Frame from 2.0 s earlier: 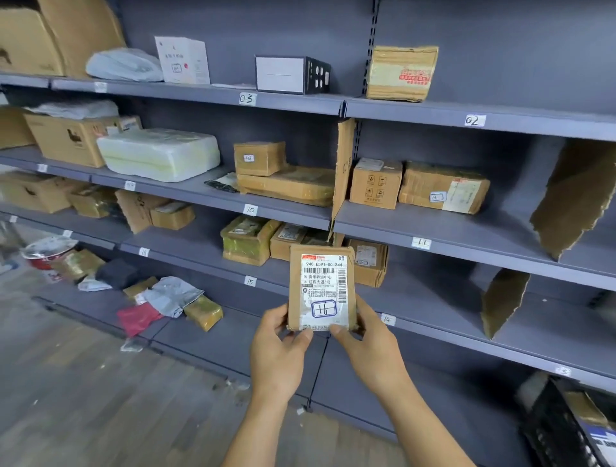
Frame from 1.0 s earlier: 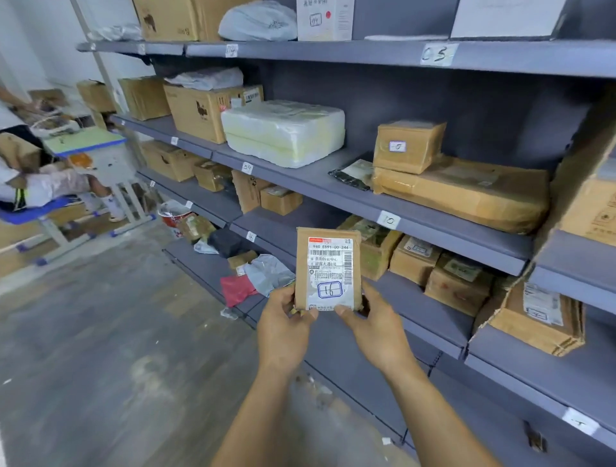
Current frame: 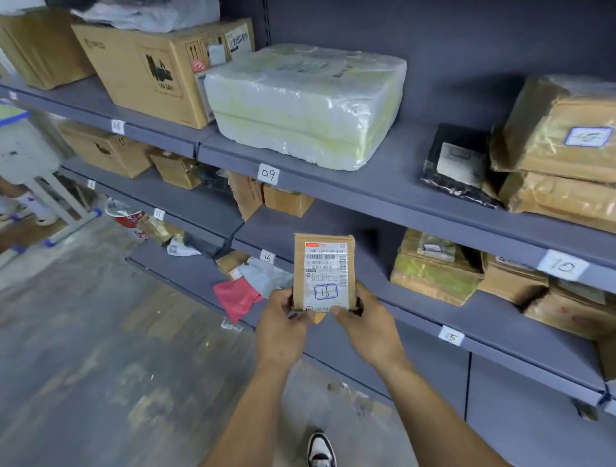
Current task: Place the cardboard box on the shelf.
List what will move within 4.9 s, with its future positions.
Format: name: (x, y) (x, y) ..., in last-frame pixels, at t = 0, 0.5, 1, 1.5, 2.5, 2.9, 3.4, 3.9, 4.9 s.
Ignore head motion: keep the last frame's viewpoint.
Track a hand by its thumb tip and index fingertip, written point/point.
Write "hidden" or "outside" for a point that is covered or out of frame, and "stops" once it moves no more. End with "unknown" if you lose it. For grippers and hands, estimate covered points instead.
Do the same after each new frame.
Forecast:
small cardboard box labeled 16: (324, 273) (306, 242) (306, 228) (316, 211) (315, 214) (313, 212) (312, 208) (312, 208) hidden
left hand: (312, 312)/(307, 293) (294, 268)/(291, 255) (289, 244)/(295, 235) (302, 216)/(297, 215) (306, 220)/(304, 210) (310, 230)/(313, 221) (336, 278)/(353, 256) outside/(551, 456) unknown
right hand: (334, 308)/(336, 282) (313, 269)/(316, 253) (309, 248)/(318, 240) (318, 220)/(327, 222) (325, 219)/(335, 221) (324, 226)/(337, 226) (354, 291)/(394, 287) outside unknown

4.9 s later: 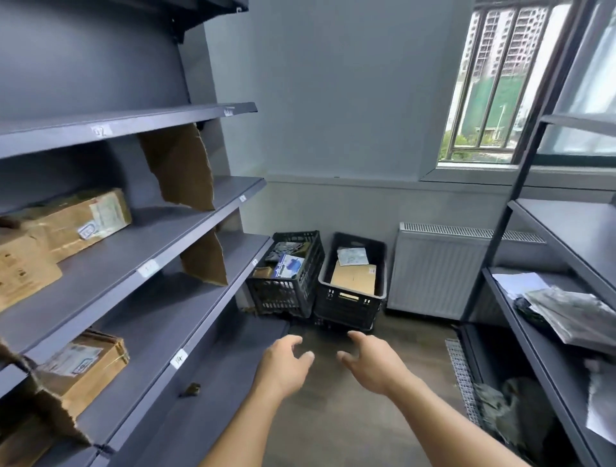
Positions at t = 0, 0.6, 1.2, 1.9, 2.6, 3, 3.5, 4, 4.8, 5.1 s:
blue and white hand shredder box: (288, 267) (288, 267) (288, 267) (288, 267) (288, 265) (290, 271) (290, 270) (290, 253) (306, 205) (308, 187)
left hand: (312, 351)/(302, 335) (332, 274)/(325, 267) (329, 243)/(322, 243) (299, 239)/(296, 242) (292, 265)/(287, 268) (293, 272)/(286, 275) (292, 273)/(285, 277) (291, 257)/(282, 258) (304, 214)/(294, 205) (305, 196)/(294, 188)
right hand: (339, 350)/(350, 329) (346, 274)/(354, 267) (338, 241)/(339, 241) (306, 233)/(308, 235) (293, 257)/(294, 257) (297, 260)/(296, 261) (298, 257)/(298, 260) (298, 243)/(296, 244) (317, 201)/(314, 199) (320, 185)/(316, 180)

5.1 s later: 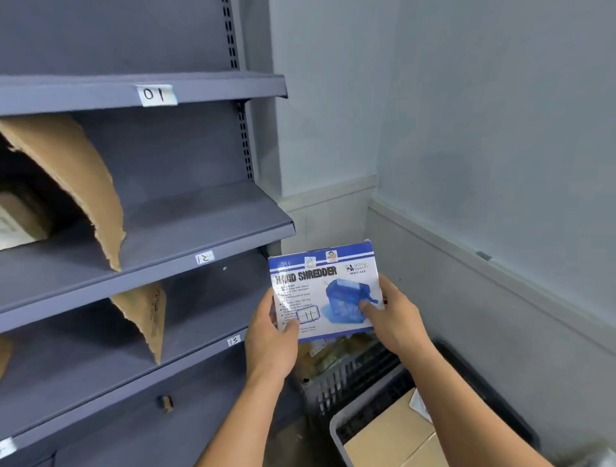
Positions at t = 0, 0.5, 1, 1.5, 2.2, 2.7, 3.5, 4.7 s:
blue and white hand shredder box: (326, 292) (305, 321) (140, 453) outside outside outside outside outside
left hand: (296, 315)/(281, 286) (266, 383)/(231, 329) outside outside outside outside outside outside
right hand: (361, 297)/(370, 277) (347, 347)/(360, 293) outside/(235, 388) outside outside outside (31, 251)/(35, 248) outside/(28, 255)

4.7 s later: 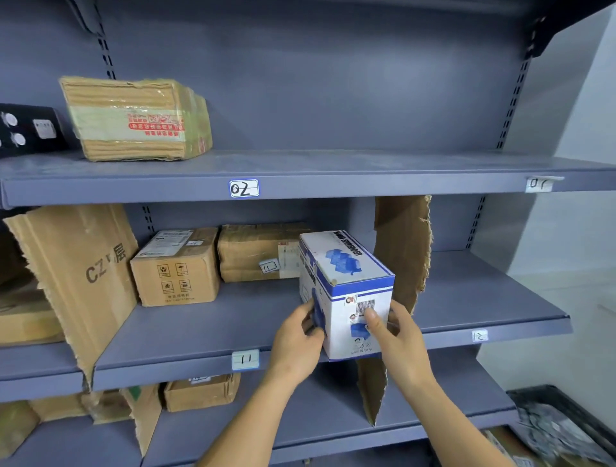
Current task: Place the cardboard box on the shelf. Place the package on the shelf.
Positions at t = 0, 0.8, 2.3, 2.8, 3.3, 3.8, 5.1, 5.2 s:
blue and white hand shredder box: (346, 292) (355, 270) (349, 259) (349, 259) (349, 259) (349, 259) hidden hidden
left hand: (318, 329)/(319, 297) (334, 304)/(337, 296) (321, 352)/(311, 329) (339, 406)/(322, 374) outside outside outside outside
right hand: (365, 310)/(373, 302) (363, 287)/(375, 283) (354, 332)/(364, 341) (376, 392)/(384, 400) outside outside outside outside

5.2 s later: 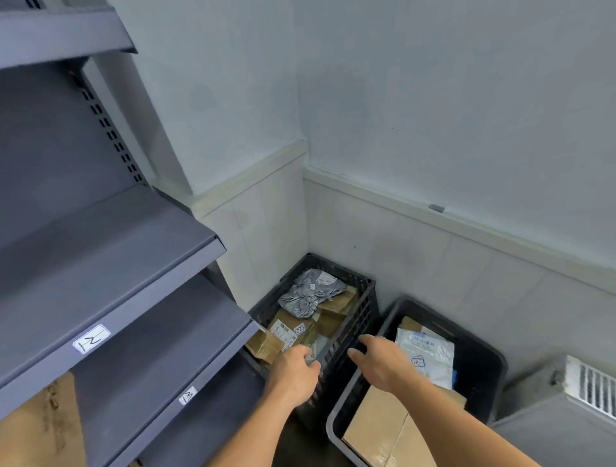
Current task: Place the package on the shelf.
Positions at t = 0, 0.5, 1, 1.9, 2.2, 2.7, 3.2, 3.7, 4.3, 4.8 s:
crumpled gray plastic package: (311, 293) (311, 293) (311, 293) (309, 293) (309, 286) (325, 259) (352, 274) (378, 297) (397, 358) outside
left hand: (317, 356)/(309, 343) (319, 318)/(313, 315) (310, 308)/(304, 310) (302, 314)/(297, 310) (302, 310)/(291, 309) (317, 289)/(308, 282) (326, 317)/(305, 300) (330, 344)/(324, 331) outside/(364, 444) outside
right hand: (351, 346)/(362, 333) (352, 305)/(360, 302) (341, 289)/(344, 290) (335, 287)/(335, 286) (341, 276)/(342, 276) (362, 251)/(365, 246) (411, 256)/(411, 241) (435, 247)/(446, 224) (497, 414)/(495, 354) outside

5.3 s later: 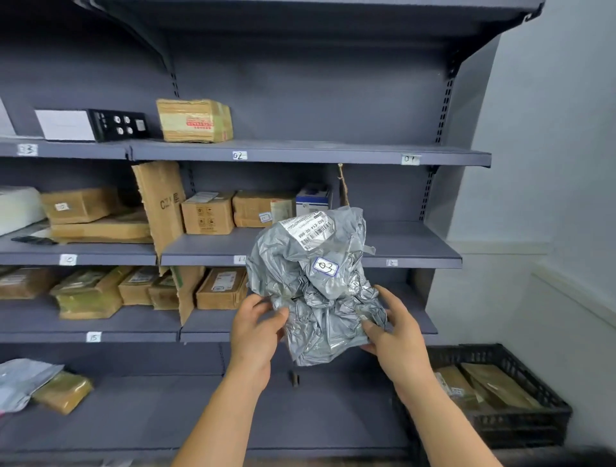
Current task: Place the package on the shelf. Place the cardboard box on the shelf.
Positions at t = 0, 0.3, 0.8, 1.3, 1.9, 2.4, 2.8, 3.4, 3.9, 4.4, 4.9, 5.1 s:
crumpled gray plastic package: (315, 284) (231, 288) (151, 279) (86, 237) outside outside outside outside (4, 120) (3, 124) outside outside
left hand: (287, 311)/(278, 296) (205, 322)/(192, 308) (125, 315)/(112, 304) (64, 269)/(47, 262) outside outside outside outside outside/(3, 116) (3, 131)/(2, 137) outside outside
right hand: (364, 322)/(371, 288) (285, 321)/(287, 286) (205, 302)/(203, 271) (137, 253)/(135, 229) (43, 244)/(39, 218) outside outside outside/(35, 134) (31, 129)/(41, 121) (22, 133)/(32, 129) (14, 146)/(28, 137) (18, 164)/(34, 151)

